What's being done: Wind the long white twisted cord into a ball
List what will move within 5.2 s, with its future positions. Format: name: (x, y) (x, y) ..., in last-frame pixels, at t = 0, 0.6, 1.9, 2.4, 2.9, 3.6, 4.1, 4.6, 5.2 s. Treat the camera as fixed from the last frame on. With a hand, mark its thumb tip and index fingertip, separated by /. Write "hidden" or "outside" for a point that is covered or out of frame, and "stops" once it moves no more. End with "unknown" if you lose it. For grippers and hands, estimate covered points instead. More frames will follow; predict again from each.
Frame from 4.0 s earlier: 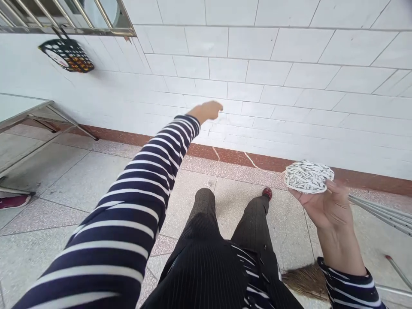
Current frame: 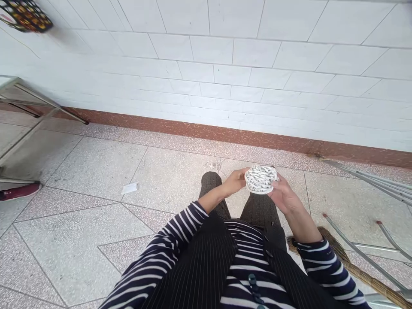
ball of white twisted cord: (261, 179) (242, 200) (254, 192) (254, 196) (255, 196) (274, 190) (267, 189) (280, 160) (256, 167)
left hand: (257, 183)/(261, 172) (240, 189)/(242, 189) (240, 169)/(247, 171) (236, 177)/(235, 183) (248, 187)/(250, 188) (248, 186)/(248, 192) (245, 176)/(246, 178) (247, 192)/(256, 193) (247, 179)/(245, 187)
right hand: (267, 182)/(262, 168) (256, 205)/(244, 184) (264, 206)/(255, 177) (264, 212)/(255, 176) (264, 212)/(255, 180) (286, 200)/(276, 173) (276, 205)/(269, 171) (280, 171)/(286, 149) (254, 177)/(256, 160)

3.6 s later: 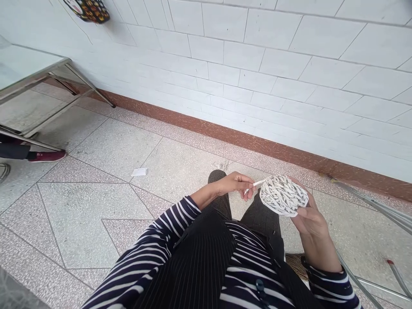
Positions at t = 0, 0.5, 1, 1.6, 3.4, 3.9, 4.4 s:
ball of white twisted cord: (283, 196) (276, 195) (294, 169) (266, 172) (343, 229) (344, 225) (346, 218)
left hand: (257, 187)/(255, 193) (254, 179)/(254, 181) (254, 194)/(262, 197) (256, 181)/(253, 189) (230, 68)/(234, 71) unknown
right hand: (295, 206)/(287, 179) (284, 209)/(281, 176) (293, 178)/(302, 158) (263, 181)/(268, 165) unknown

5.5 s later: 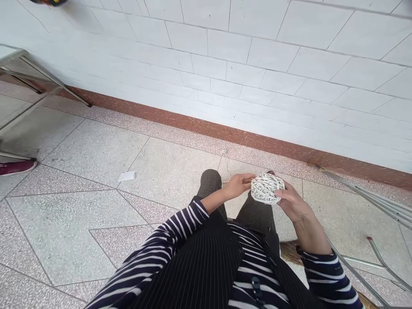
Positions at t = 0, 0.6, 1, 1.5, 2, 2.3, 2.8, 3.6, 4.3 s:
ball of white twisted cord: (267, 189) (264, 194) (263, 197) (263, 205) (256, 206) (261, 205) (266, 202) (265, 198) (270, 166)
left hand: (258, 187)/(260, 184) (253, 169)/(250, 176) (251, 177)/(249, 183) (255, 191)/(256, 190) (250, 183)/(247, 188) (249, 186)/(244, 191) (248, 184)/(246, 191) (256, 184)/(252, 193) (249, 192)/(247, 200)
right hand: (271, 192)/(267, 178) (271, 203)/(263, 176) (272, 206)/(262, 179) (271, 210)/(260, 190) (263, 212)/(254, 191) (271, 213)/(260, 189) (275, 210)/(264, 188) (272, 210)/(263, 180) (271, 174)/(274, 156)

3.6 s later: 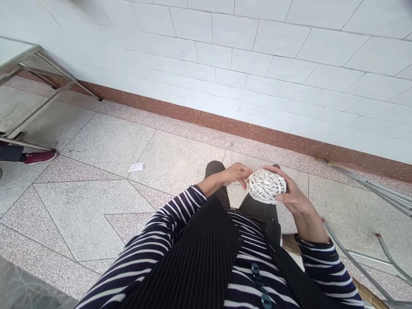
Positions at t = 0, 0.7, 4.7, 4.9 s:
ball of white twisted cord: (267, 186) (273, 155) (302, 167) (283, 162)
left hand: (259, 173)/(254, 182) (252, 181)/(249, 189) (241, 149)/(247, 146) (263, 160)/(269, 152)
right hand: (273, 197)/(266, 169) (274, 162)/(278, 144) (314, 173)/(313, 157) (288, 167)/(286, 153)

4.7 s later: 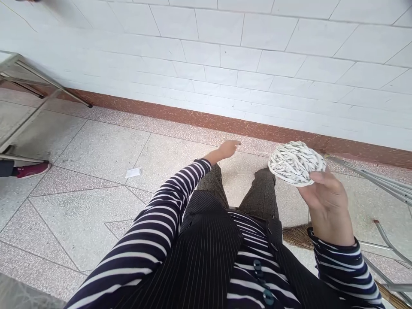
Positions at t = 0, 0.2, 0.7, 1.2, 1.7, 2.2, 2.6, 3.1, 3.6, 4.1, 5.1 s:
ball of white twisted cord: (297, 163) (278, 160) (270, 163) (266, 165) (287, 154) (284, 138) (254, 163) (246, 179) (250, 173) (267, 173) (280, 158)
left hand: (236, 148)/(242, 145) (258, 159)/(263, 150) (254, 166)/(256, 170) (245, 155)/(249, 155) (249, 162)/(250, 167) (237, 176)/(245, 171) (242, 172)/(247, 175) (243, 166)/(247, 170) (242, 169)/(247, 171) (245, 177)/(251, 178) (242, 166)/(246, 163)
right hand: (306, 171)/(305, 154) (282, 166)/(279, 151) (276, 164)/(272, 153) (271, 170)/(266, 155) (295, 163)/(287, 144) (284, 145)/(294, 132) (250, 167)/(259, 157) (252, 179)/(247, 174) (259, 178)/(254, 164) (273, 180)/(266, 164) (284, 163)/(281, 149)

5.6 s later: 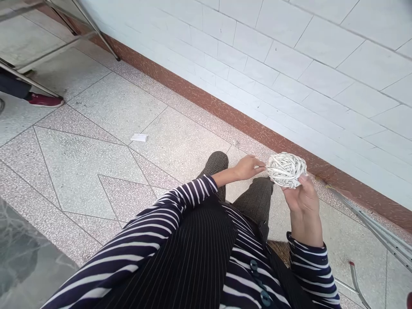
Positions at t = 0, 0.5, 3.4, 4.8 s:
ball of white twisted cord: (286, 169) (324, 182) (376, 176) (259, 177)
left hand: (263, 169)/(263, 171) (250, 128)/(247, 133) (237, 143)/(243, 141) (260, 162)/(257, 166)
right hand: (299, 172)/(293, 160) (352, 192)/(336, 167) (377, 169)/(375, 141) (264, 182)/(263, 170)

